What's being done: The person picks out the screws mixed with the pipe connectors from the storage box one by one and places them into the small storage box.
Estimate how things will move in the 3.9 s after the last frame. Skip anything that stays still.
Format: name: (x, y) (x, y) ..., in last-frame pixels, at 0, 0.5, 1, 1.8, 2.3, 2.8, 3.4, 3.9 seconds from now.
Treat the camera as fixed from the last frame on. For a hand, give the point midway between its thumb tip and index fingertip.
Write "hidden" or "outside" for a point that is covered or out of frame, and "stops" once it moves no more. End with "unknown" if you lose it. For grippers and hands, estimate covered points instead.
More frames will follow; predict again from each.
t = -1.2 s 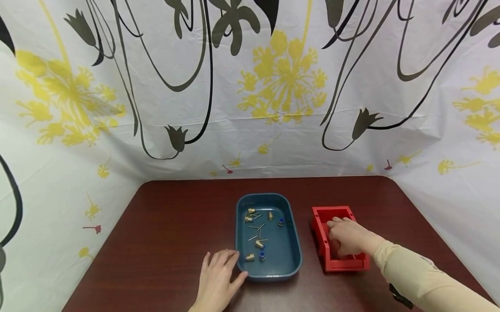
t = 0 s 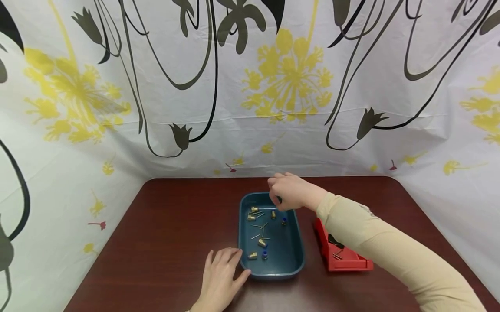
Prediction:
right hand: (284, 209) (261, 221) (258, 228) (266, 234) (263, 234) (261, 235) (259, 231) (260, 223)

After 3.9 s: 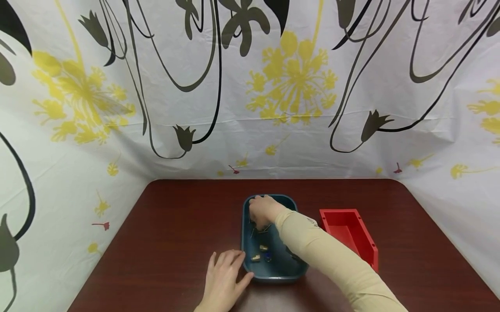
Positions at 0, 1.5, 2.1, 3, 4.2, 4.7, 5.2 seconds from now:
right hand: (263, 225) (295, 213) (315, 214) (344, 224) (348, 246) (348, 241) (344, 222)

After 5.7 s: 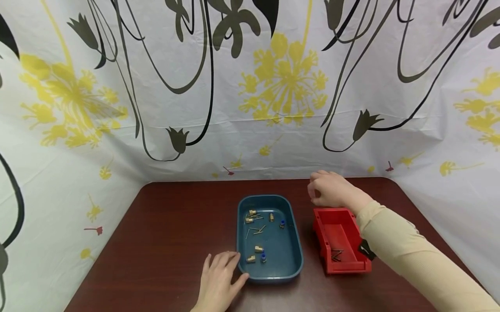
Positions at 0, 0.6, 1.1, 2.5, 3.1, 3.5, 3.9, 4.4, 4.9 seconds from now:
right hand: (317, 201) (284, 199) (264, 207) (258, 225) (260, 230) stops

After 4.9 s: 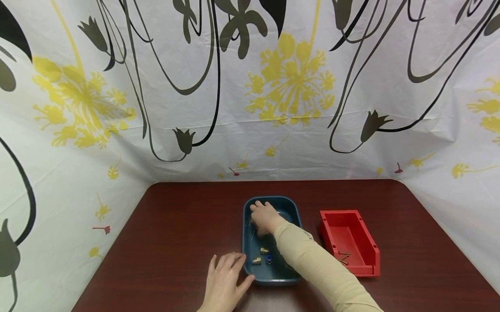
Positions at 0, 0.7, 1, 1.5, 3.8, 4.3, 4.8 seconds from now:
thin brass screw: (260, 233) (262, 223) (263, 218) (273, 210) hidden hidden hidden
right hand: (264, 232) (265, 220) (270, 213) (283, 206) (346, 232) (347, 241) (348, 248)

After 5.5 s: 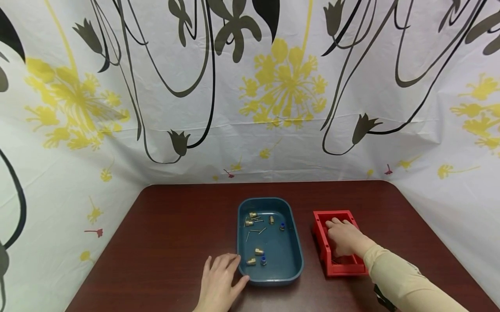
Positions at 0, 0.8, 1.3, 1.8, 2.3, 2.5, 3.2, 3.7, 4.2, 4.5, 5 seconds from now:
right hand: (339, 251) (346, 235) (342, 214) (321, 200) (293, 204) (284, 206) (262, 216) (256, 226) (257, 230) stops

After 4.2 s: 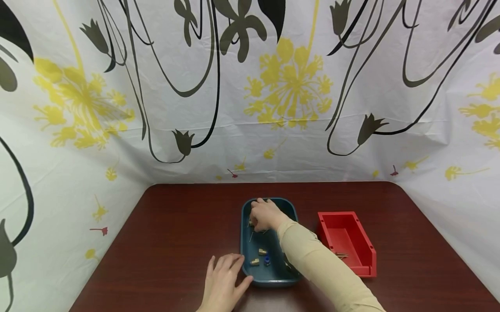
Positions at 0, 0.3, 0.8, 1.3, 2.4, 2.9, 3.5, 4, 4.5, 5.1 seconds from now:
thin brass screw: hidden hidden hidden hidden (257, 233) (257, 230) (262, 224) (268, 218) (277, 213) (295, 208)
right hand: (261, 230) (262, 232) (263, 232) (260, 232) (260, 230) (264, 227) (267, 219) (275, 215) (286, 211) (305, 208)

